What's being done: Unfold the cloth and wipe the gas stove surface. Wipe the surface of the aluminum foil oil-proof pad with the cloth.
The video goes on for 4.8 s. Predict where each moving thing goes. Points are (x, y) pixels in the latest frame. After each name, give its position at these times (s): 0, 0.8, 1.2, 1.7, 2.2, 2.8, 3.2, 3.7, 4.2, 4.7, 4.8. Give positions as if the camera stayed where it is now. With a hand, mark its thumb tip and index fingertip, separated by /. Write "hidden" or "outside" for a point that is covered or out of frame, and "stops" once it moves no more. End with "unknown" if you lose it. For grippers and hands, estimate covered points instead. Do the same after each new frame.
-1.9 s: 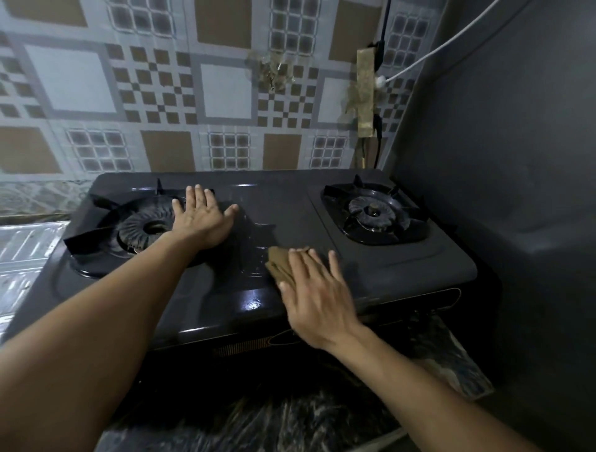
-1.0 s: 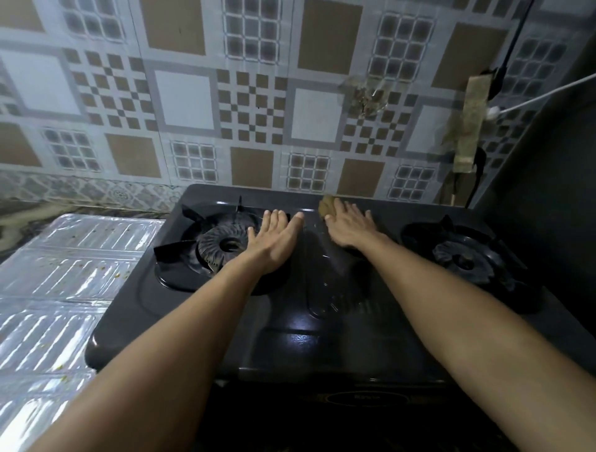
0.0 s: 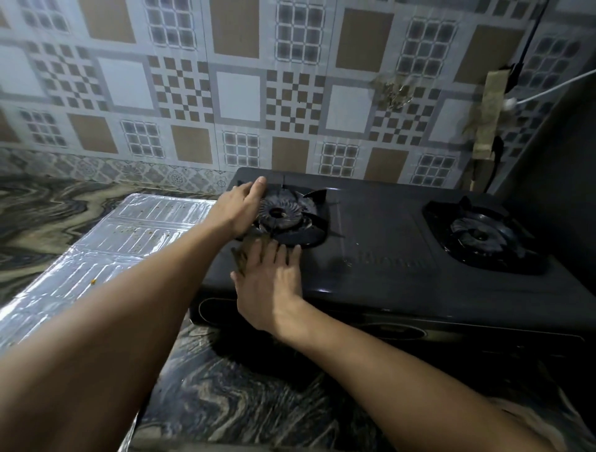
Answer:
brown cloth: (247, 250) (491, 280) (577, 294) (561, 369) (460, 384) (351, 416) (303, 433) (219, 406) (100, 413) (14, 402) (22, 428)
aluminum foil oil-proof pad: (98, 261) (98, 261) (98, 261) (98, 261) (98, 261) (98, 261) (98, 261) (98, 261) (98, 261) (98, 261) (119, 318)
left hand: (262, 176)/(258, 188) (421, 281)/(402, 267) (448, 328)/(413, 287) (464, 377)/(432, 340) (448, 387)/(443, 384) (321, 402)/(328, 408) (291, 421)/(283, 417) outside/(117, 448) outside outside outside
right hand: (238, 272)/(263, 238) (499, 298)/(501, 273) (582, 312)/(594, 301) (588, 367)/(560, 375) (473, 393)/(460, 376) (359, 414)/(365, 410) (307, 417)/(313, 411) (286, 352)/(259, 352) (134, 365)/(120, 387) (67, 418)/(40, 412) (77, 430)/(70, 422)

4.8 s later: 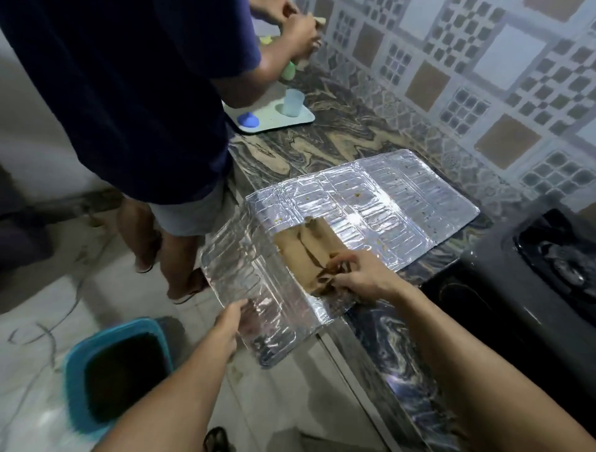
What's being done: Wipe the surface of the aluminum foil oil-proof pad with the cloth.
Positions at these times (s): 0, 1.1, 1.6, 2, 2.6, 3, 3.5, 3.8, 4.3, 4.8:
brown cloth: (310, 252) (276, 292) (278, 280) (226, 327) (306, 256) (328, 244) (268, 286) (298, 227) (243, 268) (295, 223)
aluminum foil oil-proof pad: (337, 228) (355, 240) (360, 242) (359, 241) (351, 240) (361, 236) (356, 252) (359, 253) (355, 252) (359, 249)
left hand: (251, 301)/(257, 309) (204, 292)/(233, 295) (202, 291)/(237, 289) (185, 291)/(226, 295) (209, 274)/(245, 278) (237, 303)/(238, 292) (229, 285)/(240, 286) (207, 280)/(226, 278) (202, 266)/(232, 267) (204, 260)/(227, 257)
right hand: (331, 282)/(325, 272) (296, 291)/(284, 280) (298, 292)/(284, 269) (255, 346)/(229, 324) (315, 274)/(307, 252) (334, 237)/(330, 225) (281, 308)/(272, 298) (307, 223)/(299, 217) (251, 279)/(236, 277) (289, 223)/(285, 218)

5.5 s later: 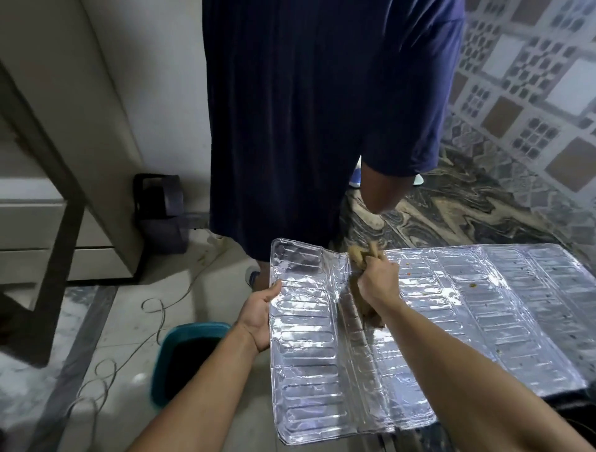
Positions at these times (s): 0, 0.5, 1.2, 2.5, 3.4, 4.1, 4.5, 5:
brown cloth: (363, 263) (286, 265) (305, 348) (430, 341) (418, 323) (463, 327) (470, 329) (485, 315)
aluminum foil oil-proof pad: (424, 322) (423, 322) (434, 326) (416, 323) (441, 314) (434, 319) (428, 310) (432, 306)
left hand: (285, 284)/(301, 287) (271, 272)/(301, 278) (279, 269)/(305, 278) (284, 299)/(263, 290) (396, 356)/(373, 301) (395, 365)/(379, 293) (390, 356)/(370, 305) (374, 305)/(369, 294)
right hand: (370, 273)/(359, 269) (296, 277)/(284, 276) (324, 360)/(300, 355) (441, 338)/(438, 311) (409, 344)/(407, 319) (439, 332)/(444, 311) (435, 328)/(448, 310) (453, 313)/(459, 304)

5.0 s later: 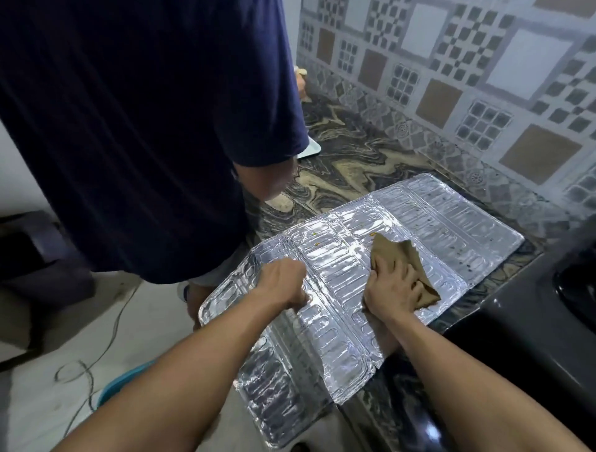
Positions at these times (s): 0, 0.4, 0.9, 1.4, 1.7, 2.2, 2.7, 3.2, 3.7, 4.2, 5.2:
brown cloth: (399, 266) (358, 253) (357, 249) (329, 239) (337, 235) (322, 234) (347, 230) (345, 230) (381, 216) (423, 265) (446, 264)
aluminum foil oil-proof pad: (354, 275) (361, 276) (359, 278) (370, 290) stops
left hand: (301, 296)/(294, 286) (289, 268)/(289, 264) (309, 253)/(294, 249) (285, 249)/(295, 241) (285, 251)/(287, 243) (291, 247)/(286, 237) (286, 253)/(286, 241) (314, 257)/(301, 236) (316, 244)/(322, 231) (315, 259)/(318, 246) (344, 250)/(372, 212)
right hand: (373, 273)/(377, 262) (353, 244)/(357, 237) (337, 255)/(336, 243) (313, 251)/(307, 237) (320, 237)/(314, 229) (316, 241)/(305, 231) (338, 236)/(329, 223) (333, 243)/(325, 227) (362, 215)/(357, 203) (404, 257)/(415, 239) (422, 251)/(454, 244)

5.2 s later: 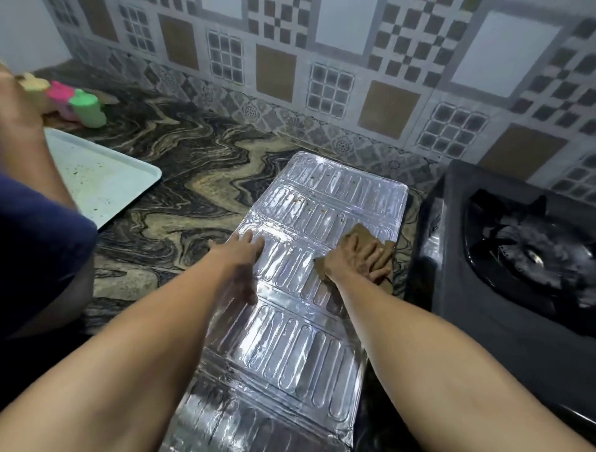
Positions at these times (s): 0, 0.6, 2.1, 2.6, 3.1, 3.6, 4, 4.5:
brown cloth: (359, 256) (315, 227) (297, 201) (334, 196) (343, 185) (312, 228) (298, 241) (284, 247)
left hand: (253, 303)/(264, 234) (254, 298)/(265, 231) (257, 302)/(261, 231) (256, 303)/(261, 230) (257, 302)/(262, 231) (253, 305)/(258, 234) (244, 326)/(247, 248) (239, 278)/(235, 263)
right hand: (333, 255)/(358, 231) (297, 225)/(296, 212) (289, 203)/(276, 195) (305, 204)/(311, 177) (333, 185)/(332, 179) (341, 200)/(339, 200) (279, 239)/(283, 227) (282, 258)/(263, 235)

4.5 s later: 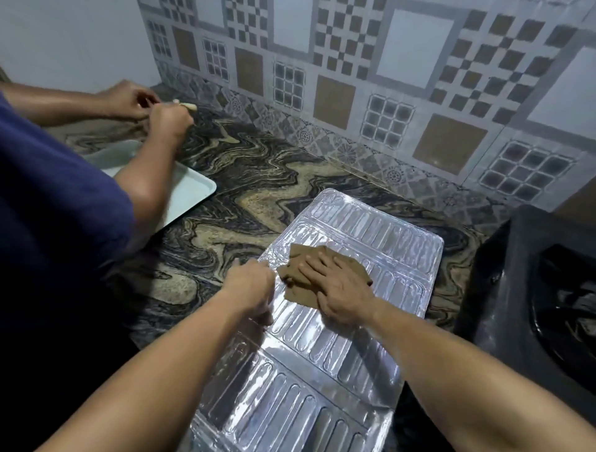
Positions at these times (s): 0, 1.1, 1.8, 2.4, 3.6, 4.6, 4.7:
brown cloth: (319, 274) (333, 227) (372, 244) (386, 271) (404, 302) outside outside
left hand: (270, 299)/(268, 283) (273, 277)/(279, 256) (267, 292)/(280, 255) (265, 304)/(279, 258) (270, 295)/(270, 257) (295, 437)/(264, 377) (292, 442)/(252, 405)
right hand: (315, 286)/(299, 259) (327, 235)/(325, 221) (368, 265)/(370, 238) (385, 281)/(393, 270) (417, 290)/(419, 282) outside outside

